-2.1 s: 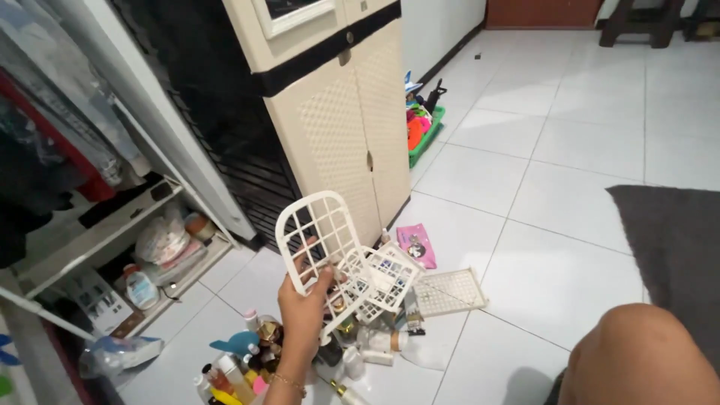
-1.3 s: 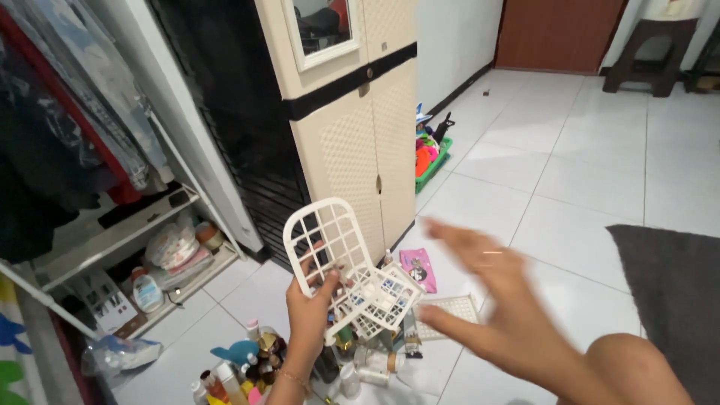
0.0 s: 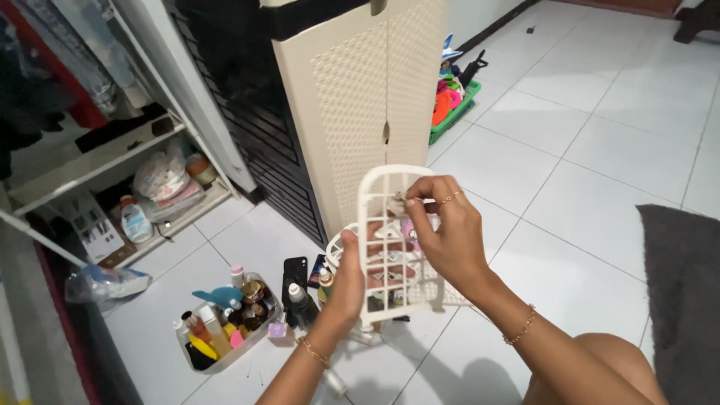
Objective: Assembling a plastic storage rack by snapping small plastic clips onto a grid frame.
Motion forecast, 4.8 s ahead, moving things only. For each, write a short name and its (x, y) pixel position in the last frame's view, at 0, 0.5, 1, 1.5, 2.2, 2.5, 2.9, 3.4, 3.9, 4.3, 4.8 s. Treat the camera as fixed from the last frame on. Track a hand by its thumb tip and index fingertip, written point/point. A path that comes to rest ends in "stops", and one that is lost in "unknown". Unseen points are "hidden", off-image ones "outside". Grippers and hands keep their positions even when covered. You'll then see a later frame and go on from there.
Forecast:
white plastic grid panel with rounded top: (399, 243) (407, 249) (409, 262) (387, 262) (390, 240) (384, 245) (377, 230) (379, 241) (351, 240) (357, 244) (367, 246)
small crumpled grayish wipe: (397, 205) (408, 188) (377, 215) (382, 205) hidden hidden hidden hidden (405, 184) (399, 191) (413, 195)
left hand: (340, 226)/(388, 218) (361, 236)/(392, 230) (368, 251)/(394, 230) (347, 251)/(379, 234) (374, 260)/(392, 231) (374, 269)/(383, 235) (370, 257)/(374, 223) (366, 268)/(377, 232) (311, 259)/(352, 231) (317, 258)/(358, 231) (336, 270)/(369, 242)
right hand: (412, 200)/(412, 197) (415, 198)/(414, 193) (391, 218)/(384, 219) (388, 215)/(385, 202) (418, 195)/(406, 191) (400, 228)/(389, 225) (420, 195)/(407, 197) (413, 204)/(401, 199) (414, 189)/(405, 181) (408, 190)/(410, 186) (420, 190)/(410, 194)

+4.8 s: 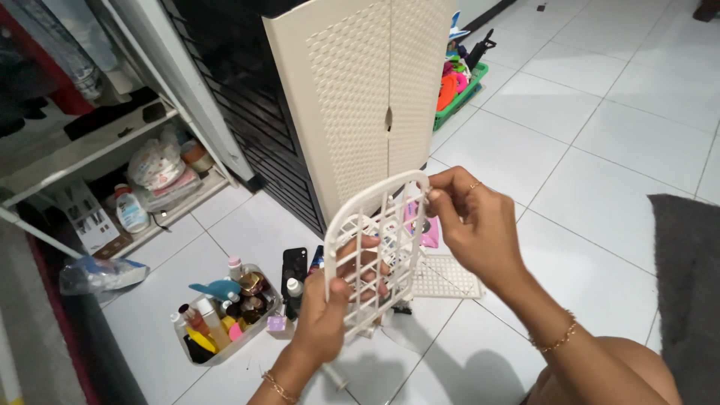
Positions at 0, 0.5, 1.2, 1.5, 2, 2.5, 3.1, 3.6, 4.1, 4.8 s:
white plastic grid panel with rounded top: (376, 253) (382, 253) (377, 244) (382, 249) (393, 255) (385, 255) (389, 257) (399, 260) (391, 264) (386, 256)
small crumpled grayish wipe: (429, 198) (416, 205) (424, 184) (435, 189) (411, 205) (422, 205) (409, 212) (399, 214) (415, 230) (399, 225)
left hand: (340, 280)/(378, 247) (348, 278)/(388, 248) (343, 270)/(379, 233) (342, 267)/(382, 236) (360, 275)/(395, 239) (344, 276)/(387, 240) (346, 278)/(389, 242) (364, 276)/(376, 231) (362, 278)/(386, 261) (359, 278)/(392, 257)
right hand: (437, 193)/(425, 197) (427, 198)/(427, 194) (435, 179)/(433, 181) (443, 185)/(446, 183) (419, 199)/(417, 196) (438, 192)/(437, 193) (417, 213)/(415, 209) (409, 221)/(405, 212) (423, 229)/(418, 226) (407, 228)/(406, 224)

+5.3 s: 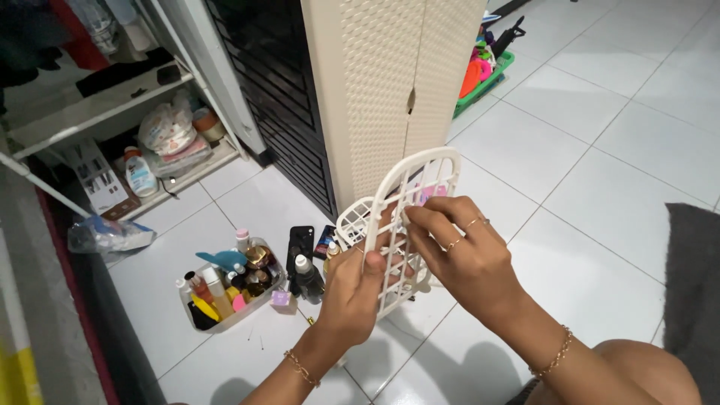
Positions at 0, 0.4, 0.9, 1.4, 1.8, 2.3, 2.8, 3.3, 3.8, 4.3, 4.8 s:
white plastic grid panel with rounded top: (407, 231) (409, 225) (423, 230) (422, 237) (424, 253) (409, 232) (402, 227) (391, 217) (402, 220) (384, 209) (397, 218)
small crumpled grayish wipe: (404, 214) (407, 209) (398, 239) (395, 247) (389, 247) (382, 248) (377, 240) (430, 210) (397, 230) (450, 196) (411, 213)
left hand: (376, 255)/(399, 230) (375, 249)/(407, 238) (388, 263)/(402, 204) (383, 260)/(395, 287) (375, 255)/(402, 247) (357, 244)/(401, 231) (361, 245)/(385, 244) (339, 233)/(394, 219) (360, 241)/(379, 189) (362, 223)/(379, 217) (372, 226)/(386, 189)
right hand: (414, 220)/(414, 210) (420, 213)/(414, 205) (405, 243)/(407, 234) (401, 245)/(399, 238) (396, 250)/(400, 234) (390, 253)/(385, 239) (384, 253)/(382, 240) (433, 211)/(432, 210) (403, 236)/(401, 224) (447, 194)/(450, 191) (418, 217)/(418, 209)

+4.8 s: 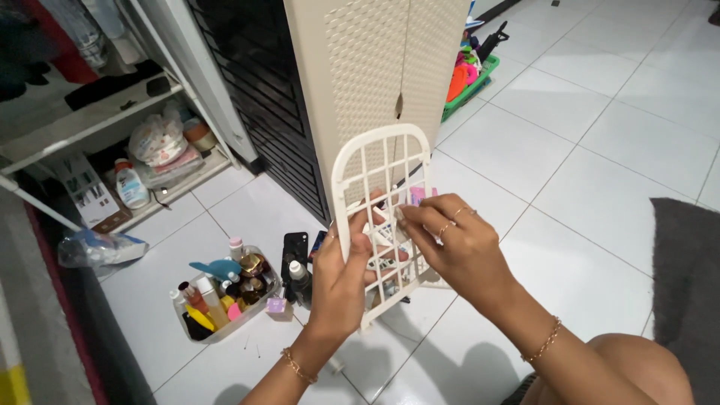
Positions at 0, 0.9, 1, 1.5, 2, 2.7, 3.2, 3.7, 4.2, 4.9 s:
white plastic grid panel with rounded top: (386, 220) (382, 216) (379, 218) (380, 217) (367, 210) (360, 202) (368, 206) (372, 213) (386, 217) (365, 201)
small crumpled grayish wipe: (399, 216) (415, 206) (412, 208) (417, 202) (403, 219) (399, 216) (385, 225) hidden hidden hidden
left hand: (361, 230)/(374, 193) (354, 227)/(376, 204) (353, 228)/(381, 209) (358, 229)/(378, 200) (346, 226)/(358, 192) (336, 217)/(354, 188) (337, 225)/(353, 192) (351, 223)/(362, 192) (360, 223)/(380, 200) (318, 206)/(330, 181)
right hand: (406, 219)/(406, 211) (425, 207)/(424, 201) (420, 211)/(417, 202) (426, 207)/(420, 200) (410, 226)/(408, 216) (404, 219)/(399, 212) (394, 229)/(385, 226) (386, 255)/(382, 235) (377, 264)/(370, 248) (385, 266)/(369, 244)

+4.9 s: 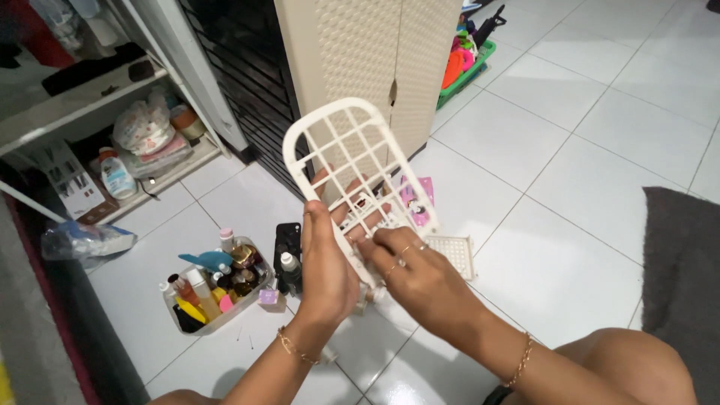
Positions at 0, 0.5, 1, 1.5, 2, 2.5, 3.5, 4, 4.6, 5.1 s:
white plastic grid panel with rounded top: (360, 195) (361, 192) (342, 195) (331, 192) (342, 181) (345, 171) (354, 169) (356, 167) (351, 171) (345, 176)
small crumpled grayish wipe: hidden hidden (406, 207) (391, 227) hidden hidden hidden hidden (402, 214) (379, 231)
left hand: (310, 200)/(324, 173) (331, 206)/(331, 179) (314, 204)/(313, 174) (296, 203)/(294, 176) (318, 198)/(313, 167) (322, 202)/(314, 165) (342, 212)/(330, 167) (342, 211)/(328, 166) (331, 211)/(319, 163) (323, 225)/(317, 175)
right hand: (381, 262)/(365, 239) (391, 237)/(379, 233) (414, 207)/(410, 209) (397, 231)/(391, 229) (375, 255)/(371, 245) (377, 251)/(367, 249) (365, 272)/(358, 264) (367, 271)/(360, 258) (411, 218)/(406, 211) (385, 240)/(382, 230)

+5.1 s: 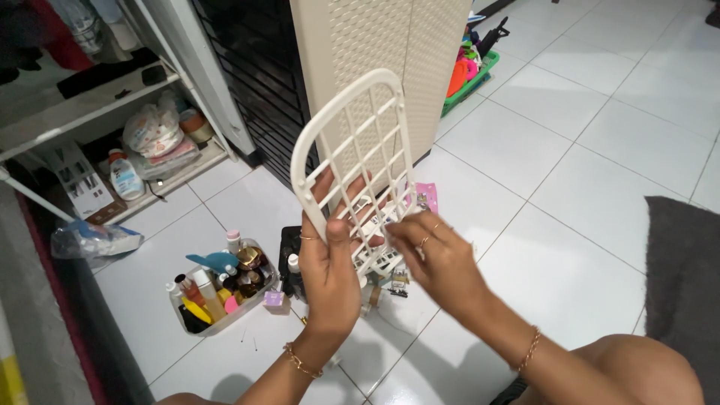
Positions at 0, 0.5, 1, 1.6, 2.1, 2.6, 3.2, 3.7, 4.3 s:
white plastic grid panel with rounded top: (358, 174) (337, 170) (357, 180) (333, 169) (350, 189) (351, 189) (392, 238) (389, 226) (390, 240)
small crumpled grayish wipe: (387, 230) (439, 200) (404, 212) (441, 197) (418, 212) (435, 219) (380, 254) (373, 246) (380, 231)
left hand: (337, 220)/(330, 174) (314, 209)/(304, 164) (333, 214)/(330, 171) (311, 208)/(304, 165) (316, 213)/(309, 173) (295, 202)/(295, 189) (354, 206)/(392, 231) (348, 213)/(396, 192) (346, 216)/(391, 203)
right hand: (392, 238)/(390, 229) (438, 197)/(435, 194) (409, 216)/(408, 212) (447, 194)/(442, 191) (423, 214)/(428, 203) (425, 205)/(417, 198) (384, 258)/(384, 249) (383, 246)/(381, 244) (386, 227)/(384, 229)

